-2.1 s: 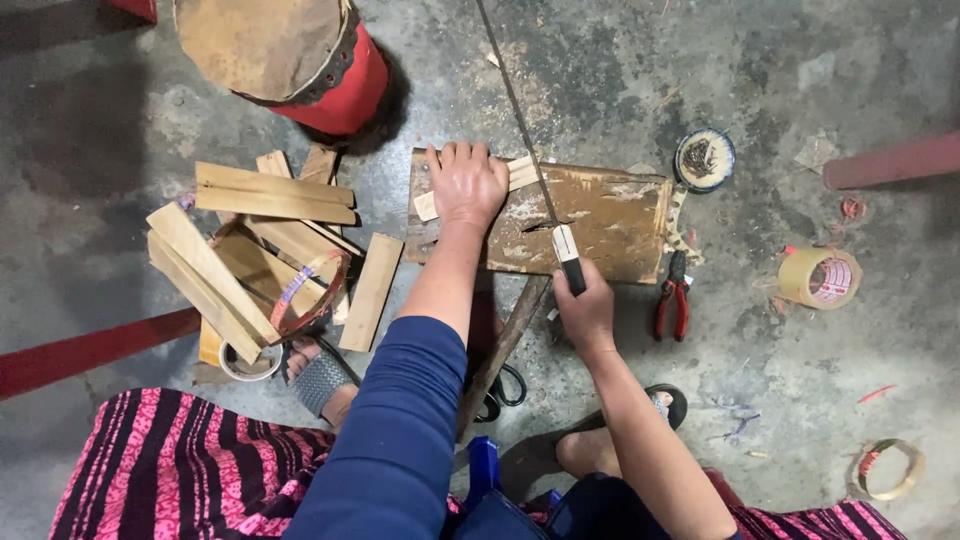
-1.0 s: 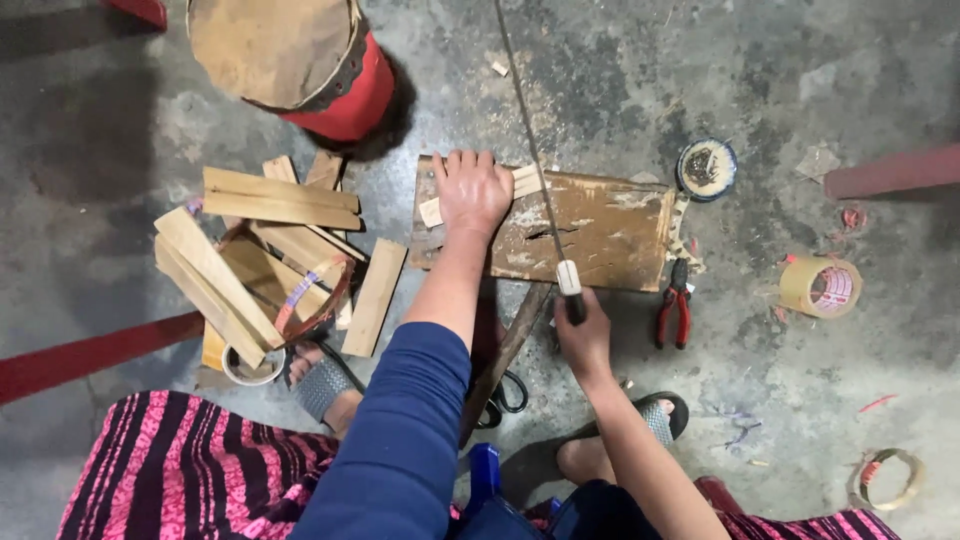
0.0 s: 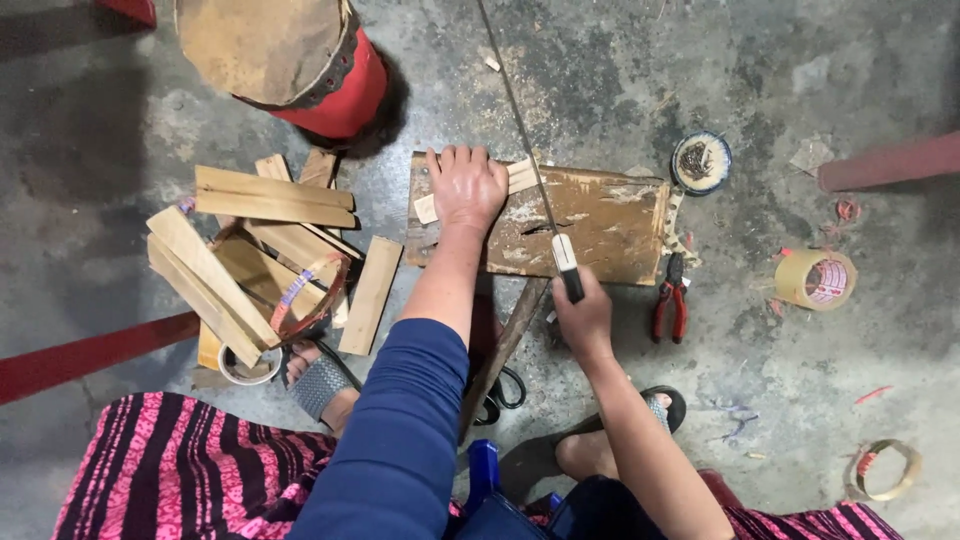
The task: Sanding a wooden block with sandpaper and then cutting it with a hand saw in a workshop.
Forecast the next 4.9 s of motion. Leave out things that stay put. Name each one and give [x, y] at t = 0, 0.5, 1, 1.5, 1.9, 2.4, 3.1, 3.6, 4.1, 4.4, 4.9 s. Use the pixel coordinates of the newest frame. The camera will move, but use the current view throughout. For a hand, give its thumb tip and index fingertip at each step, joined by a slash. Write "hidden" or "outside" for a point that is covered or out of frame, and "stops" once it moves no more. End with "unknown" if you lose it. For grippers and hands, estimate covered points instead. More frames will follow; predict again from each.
hand saw with black and white handle: [533, 158] [537, 169] [541, 191] [541, 189] [544, 202] [541, 179] [513, 177] [511, 156] [510, 154] [521, 171] [510, 149]
pale grooved wooden block: [477, 191] [477, 193] [477, 194] [478, 196] [477, 194] [478, 196] [460, 203] stops
left hand: [491, 163]/[482, 161] [491, 164]/[481, 163] [493, 166]/[483, 163] [492, 165]/[482, 163] [492, 165]/[482, 161] [490, 166]/[479, 163] [469, 171]/[459, 172] stops
right hand: [556, 283]/[561, 284] [555, 291]/[563, 296] [557, 312]/[566, 316] [554, 310]/[562, 320] [560, 321]/[568, 323] [554, 299]/[560, 303] [544, 289]/[548, 288] [546, 276]/[553, 279] [545, 275]/[553, 276] [554, 296]/[562, 299] [541, 274]/[551, 284]

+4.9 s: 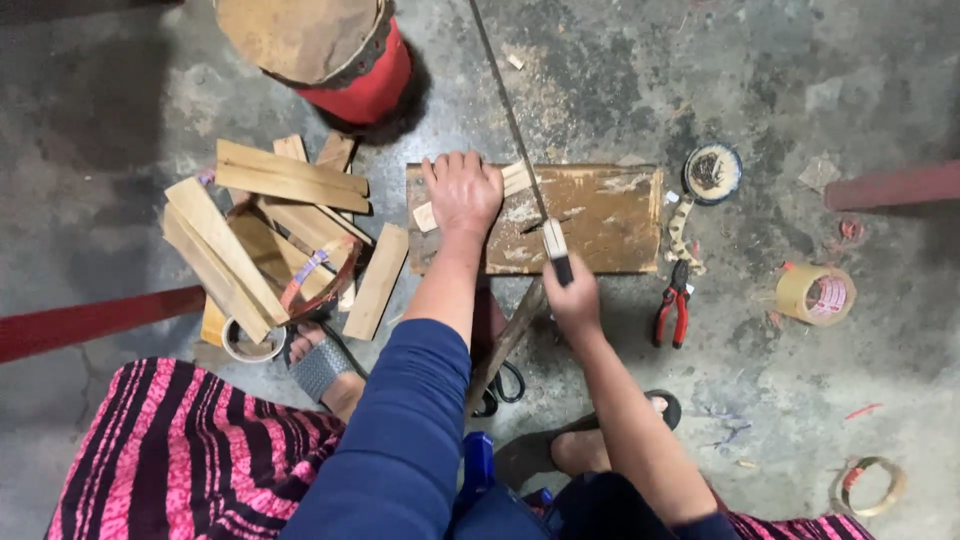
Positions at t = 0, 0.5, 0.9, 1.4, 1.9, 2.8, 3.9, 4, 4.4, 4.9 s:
hand saw with black and white handle: [523, 153] [523, 165] [523, 154] [522, 166] [538, 203] [533, 199] [530, 171] [514, 142] [536, 192] [537, 196]
right hand: [547, 276]/[557, 286] [550, 279]/[557, 283] [549, 273]/[556, 284] [551, 282]/[559, 287] [558, 335]/[566, 331] [560, 326]/[560, 328] [553, 292]/[561, 301] [543, 263]/[551, 271] [561, 319]/[575, 320] [560, 317]/[567, 326]

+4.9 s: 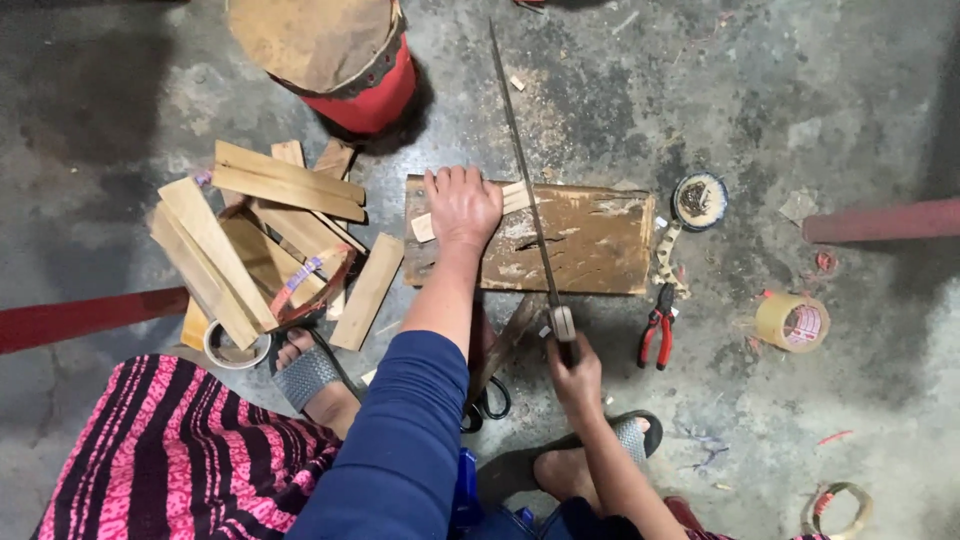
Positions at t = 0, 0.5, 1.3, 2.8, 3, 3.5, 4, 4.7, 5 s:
hand saw with black and white handle: [534, 214] [531, 198] [541, 225] [543, 218] [540, 215] [543, 216] [530, 167] [546, 213] [538, 185]
right hand: [550, 335]/[556, 344] [545, 323]/[556, 331] [551, 347]/[563, 351] [556, 347]/[564, 355] [553, 336]/[563, 340] [559, 345]/[568, 352] [547, 292]/[557, 301] [554, 345]/[568, 353] [552, 299]/[559, 310]

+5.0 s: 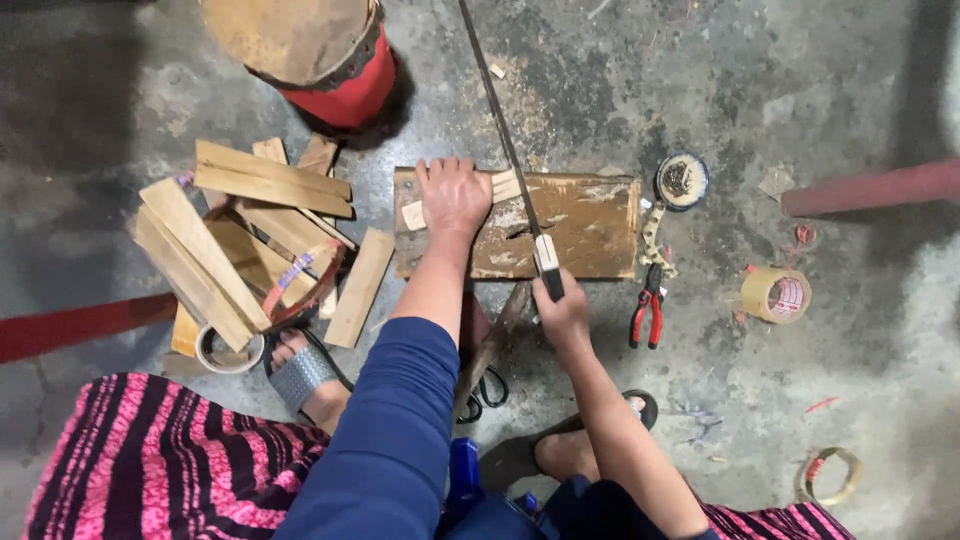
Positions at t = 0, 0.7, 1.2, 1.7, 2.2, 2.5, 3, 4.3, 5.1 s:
hand saw with black and white handle: [518, 170] [532, 222] [525, 204] [524, 195] [523, 196] [523, 204] [543, 179] [599, 205] [515, 216]
left hand: [475, 170]/[469, 168] [474, 172]/[467, 172] [472, 169]/[465, 168] [472, 171]/[466, 170] [472, 171]/[465, 171] [471, 168]/[464, 166] [472, 167]/[465, 166] [509, 189]/[507, 174] [449, 167]/[444, 159]
right hand: [538, 283]/[545, 293] [542, 341]/[552, 349] [537, 325]/[548, 325] [539, 316]/[544, 324] [538, 317]/[544, 326] [535, 326]/[545, 332] [545, 290]/[550, 305] [580, 349]/[577, 367] [532, 346]/[541, 341]

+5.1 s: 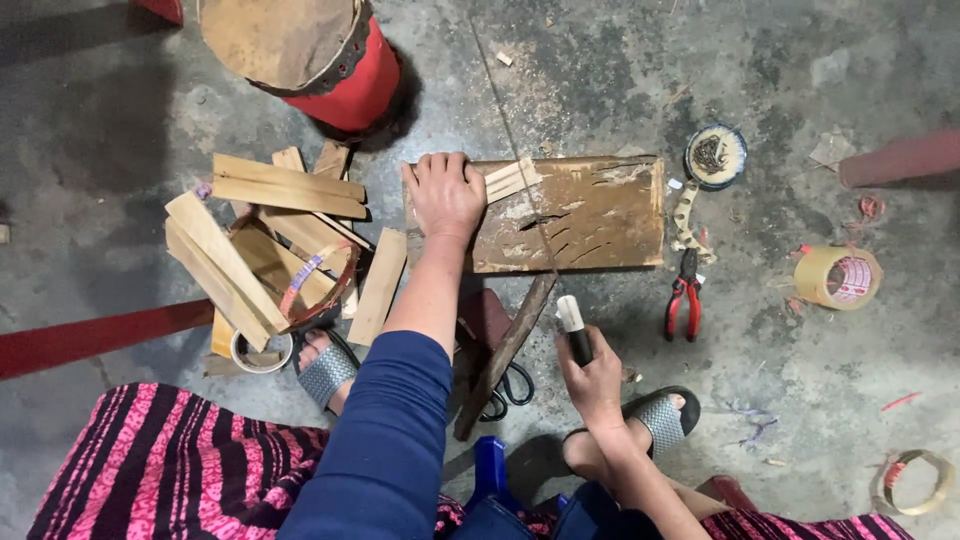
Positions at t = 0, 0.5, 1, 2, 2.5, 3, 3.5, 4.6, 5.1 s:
hand saw with black and white handle: [535, 210] [541, 209] [534, 194] [528, 188] [528, 196] [531, 190] [522, 179] [540, 207] [540, 207]
right hand: [560, 343]/[569, 338] [573, 334]/[583, 331] [560, 317]/[570, 321] [563, 321]/[575, 313] [564, 330]/[578, 318] [562, 321]/[573, 310] [555, 315]/[568, 306] [571, 344]/[583, 333] [572, 342]/[582, 332]

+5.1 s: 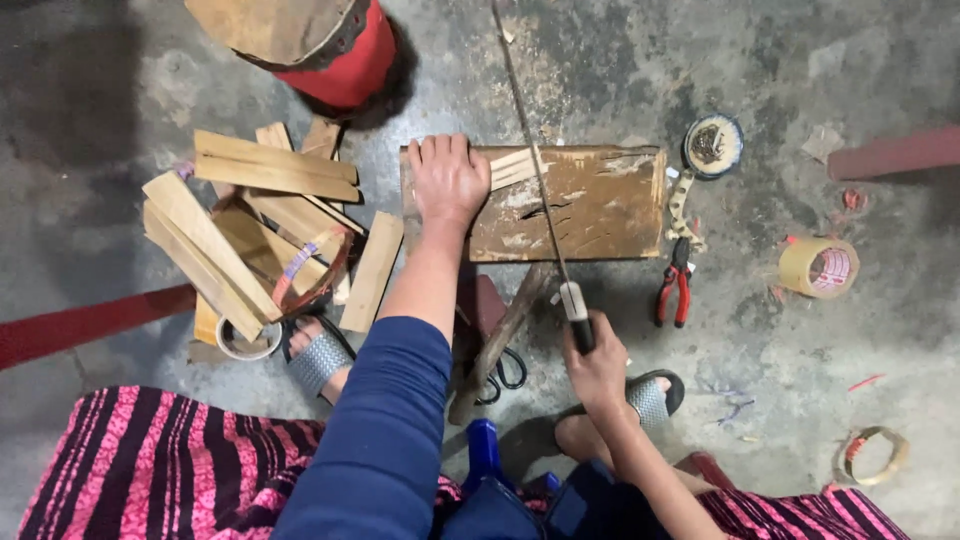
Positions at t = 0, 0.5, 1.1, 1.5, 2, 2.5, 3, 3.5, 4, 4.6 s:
hand saw with black and white handle: [542, 193] [533, 163] [534, 166] [540, 204] [535, 197] [551, 203] [542, 177] [546, 185] [555, 206] [548, 189]
right hand: [570, 332]/[580, 322] [554, 302]/[568, 297] [558, 303]/[568, 298] [571, 341]/[578, 337] [559, 326]/[569, 319] [574, 337]/[583, 336] [566, 304]/[579, 311] [567, 310]/[581, 314] [569, 323]/[579, 326] [564, 310]/[576, 316]

